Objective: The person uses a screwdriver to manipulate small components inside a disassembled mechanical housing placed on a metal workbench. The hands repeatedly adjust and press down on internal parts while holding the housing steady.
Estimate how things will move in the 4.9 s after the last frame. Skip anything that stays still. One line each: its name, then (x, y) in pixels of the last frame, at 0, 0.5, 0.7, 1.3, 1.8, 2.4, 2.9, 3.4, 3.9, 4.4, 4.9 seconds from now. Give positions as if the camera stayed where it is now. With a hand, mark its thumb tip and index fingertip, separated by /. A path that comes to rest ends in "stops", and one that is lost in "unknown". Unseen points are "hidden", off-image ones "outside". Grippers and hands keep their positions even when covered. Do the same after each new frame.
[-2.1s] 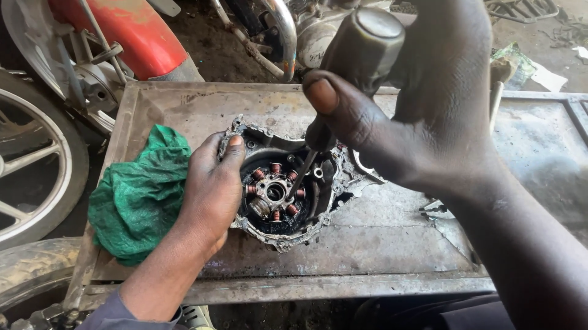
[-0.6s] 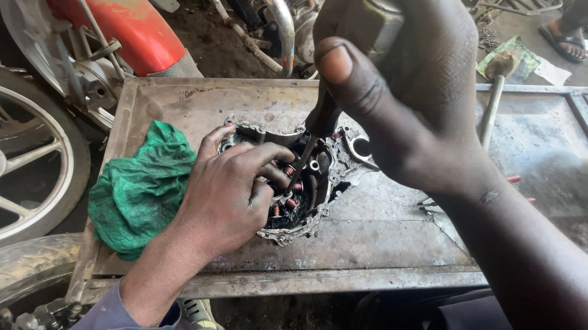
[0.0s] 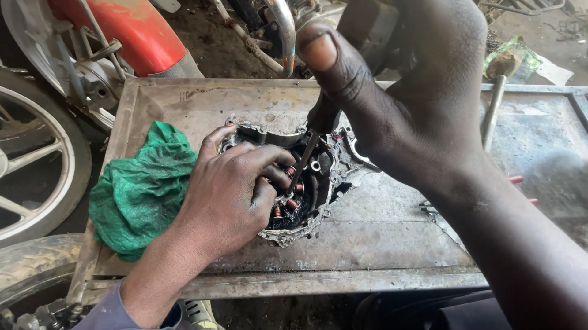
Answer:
black-handled screwdriver: (327, 108) (323, 113) (324, 117) (338, 104) (333, 116) (328, 114) (322, 121) (328, 117) (323, 130) (329, 108) (328, 89)
left hand: (262, 187)/(292, 166) (258, 191)/(290, 170) (259, 192)/(290, 172) (260, 189)/(290, 174) (261, 187)/(289, 176) (260, 187)/(288, 178) (260, 187)/(288, 179) (259, 187)/(288, 176) (258, 186)/(286, 178) stops
right hand: (312, 53)/(345, 31) (310, 73)/(328, 32) (316, 77)/(332, 24) (325, 58)/(340, 10) (317, 67)/(329, 21) (338, 58)/(346, 14) (323, 63)/(330, 18) (305, 53)/(314, 11) (318, 57)/(324, 17) (304, 43)/(312, 6) (309, 54)/(316, 15)

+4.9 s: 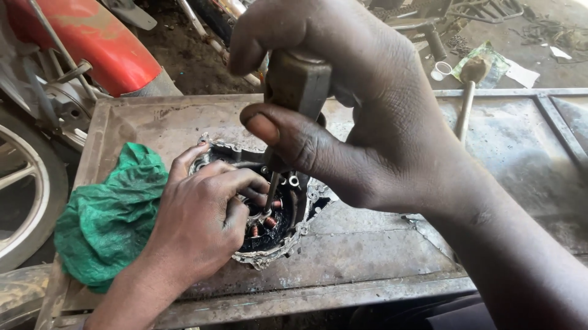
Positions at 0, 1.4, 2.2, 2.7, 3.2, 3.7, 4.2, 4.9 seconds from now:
black-handled screwdriver: (290, 112) (307, 129) (297, 118) (301, 127) (292, 129) (297, 135) (295, 131) (299, 138)
right hand: (265, 81)/(275, 40) (286, 63)/(283, 37) (300, 85)/outside (267, 93)/(274, 14) (281, 88)/(277, 14) (264, 89)/(265, 26) (274, 91)/(273, 18) (281, 75)/(312, 61)

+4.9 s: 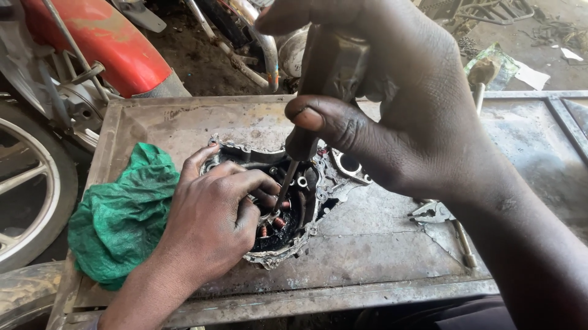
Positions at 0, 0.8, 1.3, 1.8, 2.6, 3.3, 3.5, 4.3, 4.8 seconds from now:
black-handled screwdriver: (308, 136) (304, 134) (315, 128) (314, 124) (322, 120) (323, 119) (323, 122) (321, 126) (316, 124)
right hand: (292, 73)/(321, 60) (306, 71)/(336, 94) (303, 67)/(337, 108) (289, 64)/(332, 124) (338, 98)/(305, 36) (313, 56)/(343, 65) (322, 70)/(319, 45) (303, 65)/(329, 56) (294, 87)/(332, 81)

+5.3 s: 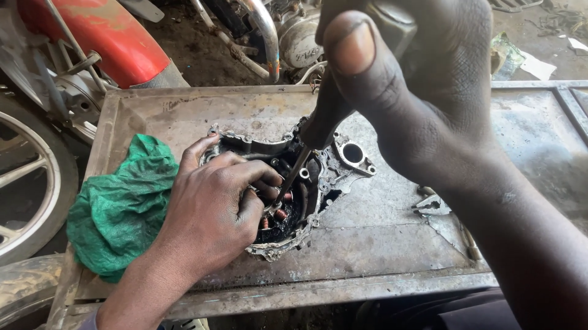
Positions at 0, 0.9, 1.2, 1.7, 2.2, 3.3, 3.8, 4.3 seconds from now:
black-handled screwdriver: (327, 112) (316, 102) (311, 105) (316, 106) (314, 99) (310, 107) (318, 107) (320, 105)
right hand: (307, 63)/(341, 60) (347, 84)/(359, 81) (352, 90)/(363, 87) (349, 93)/(359, 88) (354, 95)/(364, 90) (356, 99)/(365, 92) (318, 43)/(347, 30) (308, 32)/(341, 17)

